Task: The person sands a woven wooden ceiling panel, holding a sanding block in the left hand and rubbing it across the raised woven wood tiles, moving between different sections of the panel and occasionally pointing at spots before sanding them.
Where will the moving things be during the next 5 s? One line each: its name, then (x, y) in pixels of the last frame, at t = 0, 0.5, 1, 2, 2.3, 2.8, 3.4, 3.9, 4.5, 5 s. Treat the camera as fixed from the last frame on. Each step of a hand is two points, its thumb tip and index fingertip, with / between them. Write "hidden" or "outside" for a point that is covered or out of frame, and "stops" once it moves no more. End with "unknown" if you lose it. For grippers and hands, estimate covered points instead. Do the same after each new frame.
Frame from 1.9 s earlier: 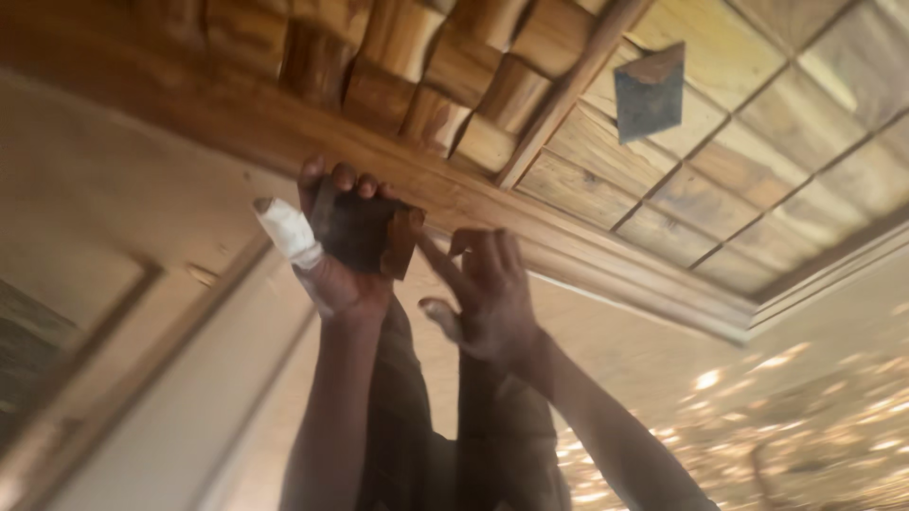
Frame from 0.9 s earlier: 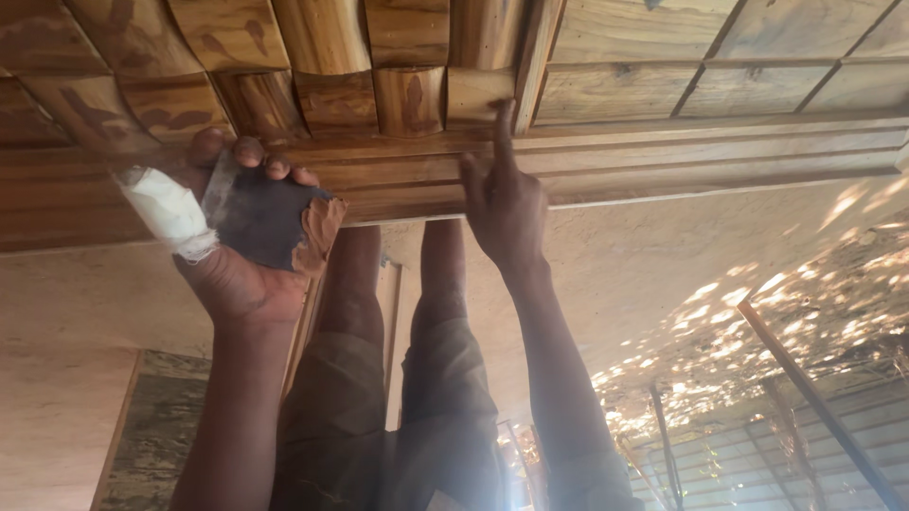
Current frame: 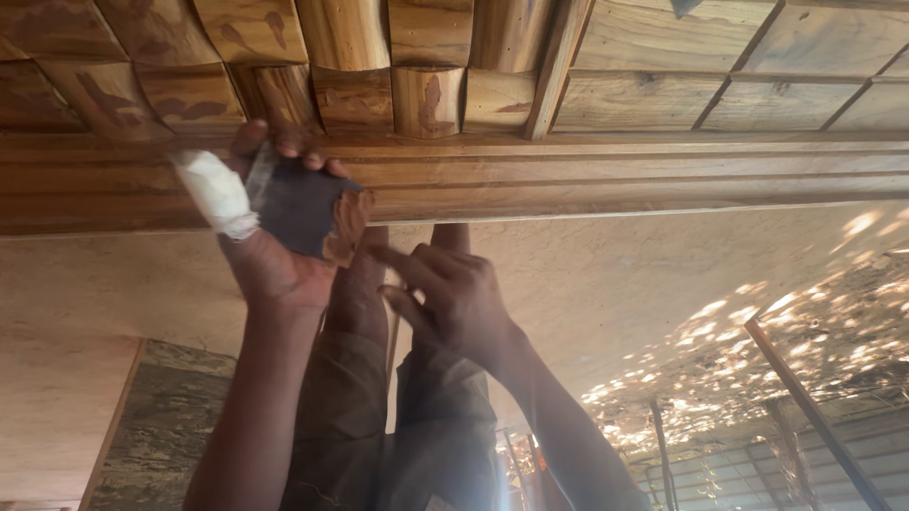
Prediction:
dark metal scraper with brown putty: (308, 207) (315, 203) (337, 195) (323, 204) (327, 202) (323, 198) (338, 193) (349, 182) (335, 162) (316, 166)
left hand: (220, 163)/(270, 142) (209, 162)/(278, 148) (259, 158)/(294, 130) (241, 159)/(285, 145) (232, 158)/(284, 136) (233, 157)/(282, 135) (252, 147)/(295, 129) (260, 129)/(300, 103) (257, 121)/(295, 86) (233, 125)/(265, 89)
right hand: (384, 281)/(383, 229) (466, 169)/(509, 115) (433, 229)/(441, 170) (437, 169)/(481, 109) (440, 171)/(484, 110) (472, 152)/(527, 104) (460, 157)/(517, 101) (436, 172)/(461, 104) (398, 252)/(396, 198) (441, 175)/(479, 114)

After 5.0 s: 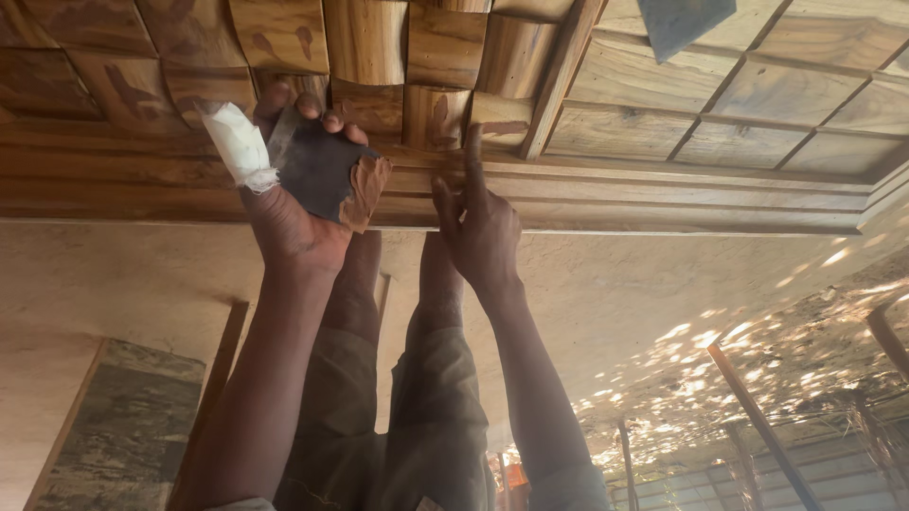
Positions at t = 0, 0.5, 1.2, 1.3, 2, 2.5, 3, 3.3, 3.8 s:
dark metal scraper with brown putty: (325, 169) (328, 164) (329, 185) (334, 192) (330, 191) (323, 185) (332, 164) (350, 152) (388, 115)
left hand: (252, 125)/(284, 94) (251, 113)/(293, 91) (253, 137)/(290, 118) (260, 145)/(298, 121) (247, 140)/(292, 117) (238, 130)/(287, 107) (247, 95)/(302, 86) (262, 77)/(312, 56) (281, 35)/(345, 15)
right hand: (438, 187)/(477, 132) (435, 207)/(449, 149) (460, 159)/(510, 106) (465, 140)/(517, 88) (478, 123)/(523, 74) (477, 129)/(514, 84) (523, 49)/outside (509, 70)/(543, 15) (494, 75)/outside

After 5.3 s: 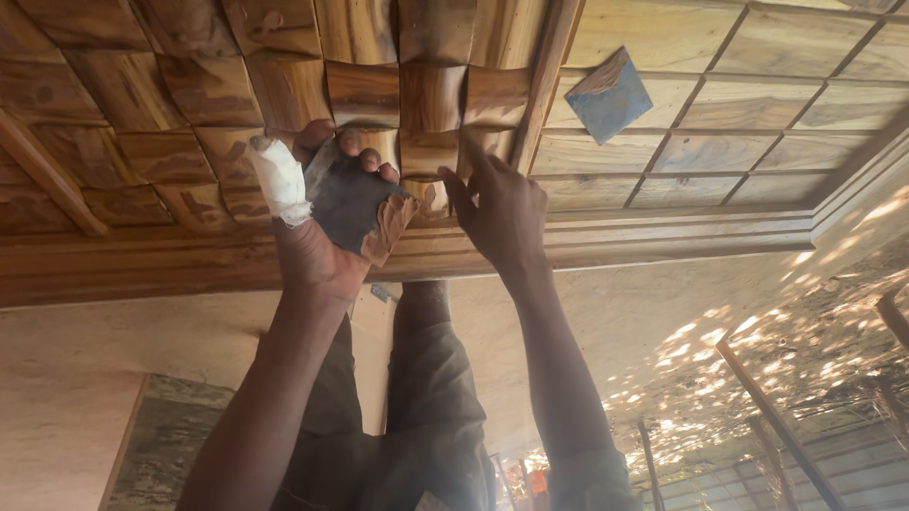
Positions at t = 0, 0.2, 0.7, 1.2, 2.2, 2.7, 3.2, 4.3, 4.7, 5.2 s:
dark metal scraper with brown putty: (355, 203) (345, 187) (305, 193) (309, 199) (308, 190) (312, 191) (314, 169) (310, 174) (316, 180) (321, 176)
left hand: (278, 152)/(328, 139) (269, 144)/(313, 119) (209, 150)/(261, 129) (230, 151)/(270, 130) (225, 145)/(273, 120) (224, 145)/(273, 121) (230, 120)/(277, 102) (218, 125)/(265, 104) (229, 134)/(273, 108) (239, 131)/(279, 107)
right hand: (443, 170)/(472, 109) (415, 233)/(415, 176) (413, 194)/(447, 136) (410, 181)/(447, 123) (417, 159)/(448, 93) (449, 186)/(449, 102) (466, 168)/(431, 98) (417, 190)/(426, 131) (427, 160)/(438, 102) (440, 159)/(451, 98)

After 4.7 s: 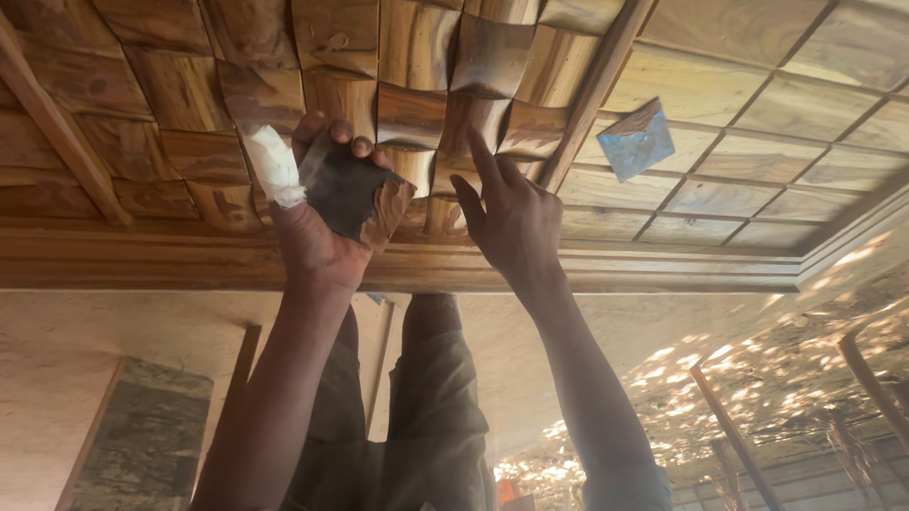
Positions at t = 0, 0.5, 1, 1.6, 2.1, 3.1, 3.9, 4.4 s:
dark metal scraper with brown putty: (354, 193) (359, 190) (368, 170) (349, 193) (355, 203) (340, 208) stops
left hand: (278, 143)/(321, 120) (287, 140)/(326, 120) (308, 118)/(335, 95) (275, 148)/(317, 132) (288, 160)/(327, 142) (268, 155)/(311, 146) (269, 150)/(318, 135) (265, 153)/(318, 144)
right hand: (454, 178)/(474, 126) (465, 179)/(485, 123) (448, 217)/(447, 181) (449, 194)/(479, 148) (477, 124)/(519, 68) (443, 146)/(456, 92) (481, 147)/(518, 94) (501, 135)/(561, 74)

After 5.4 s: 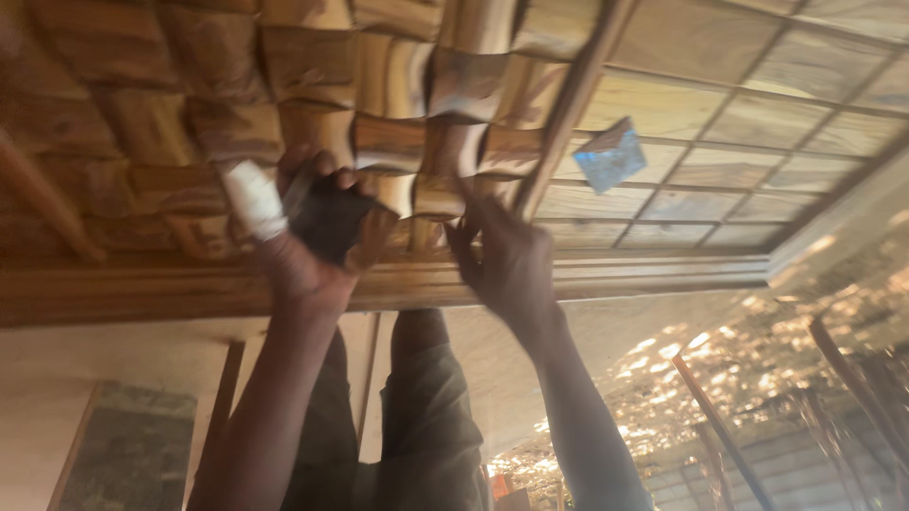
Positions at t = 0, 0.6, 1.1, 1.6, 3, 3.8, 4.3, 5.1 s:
dark metal scraper with brown putty: (337, 219) (347, 212) (347, 214) (333, 193) (327, 201) (327, 212) (314, 186) (311, 201)
left hand: (255, 176)/(306, 154) (270, 161)/(316, 148) (264, 165)/(315, 147) (235, 145)/(299, 127) (225, 158)/(285, 132) (229, 174)/(285, 150) (204, 146)/(267, 117) (205, 159)/(264, 132)
right hand: (447, 221)/(454, 162) (489, 154)/(543, 97) (485, 144)/(519, 98) (419, 243)/(426, 218) (397, 271)/(391, 221) (499, 86)/(551, 23) (366, 257)/(363, 195) (446, 87)/(495, 31)

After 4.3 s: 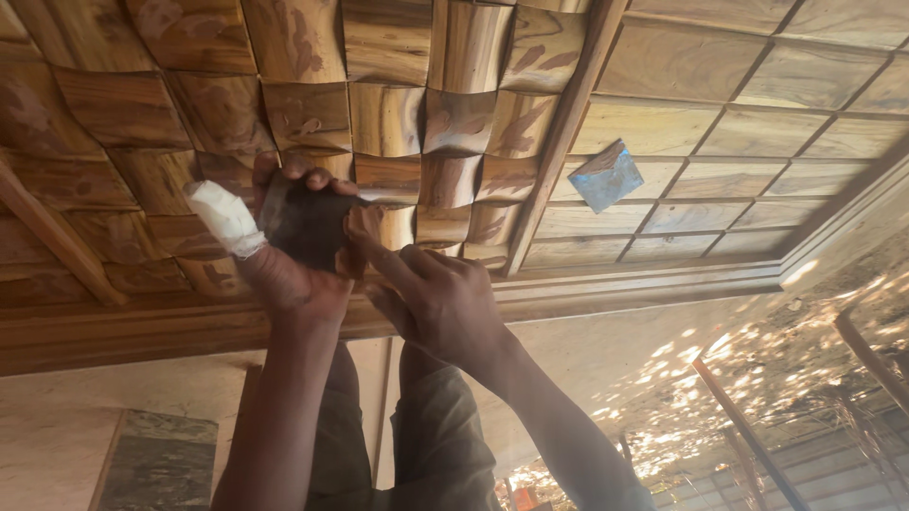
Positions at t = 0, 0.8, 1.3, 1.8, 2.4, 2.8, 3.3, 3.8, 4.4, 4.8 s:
dark metal scraper with brown putty: (318, 224) (316, 238) (319, 239) (325, 238) (277, 209) (278, 221) (275, 230) (273, 220) (253, 211) (255, 221)
left hand: (214, 195)/(271, 164) (214, 207)/(270, 176) (220, 209)/(273, 181) (225, 208)/(283, 176) (170, 184)/(224, 154) (176, 199)/(227, 163) (174, 214)/(227, 171) (167, 195)/(219, 158) (141, 196)/(194, 157) (139, 208)/(196, 164)
right hand: (371, 289)/(365, 232) (440, 122)/(483, 68) (438, 106)/(472, 49) (441, 110)/(484, 51) (385, 162)/(409, 99) (391, 118)/(427, 45) (369, 125)/(378, 56) (343, 213)/(335, 153) (345, 139)/(374, 52) (336, 137)/(367, 46)

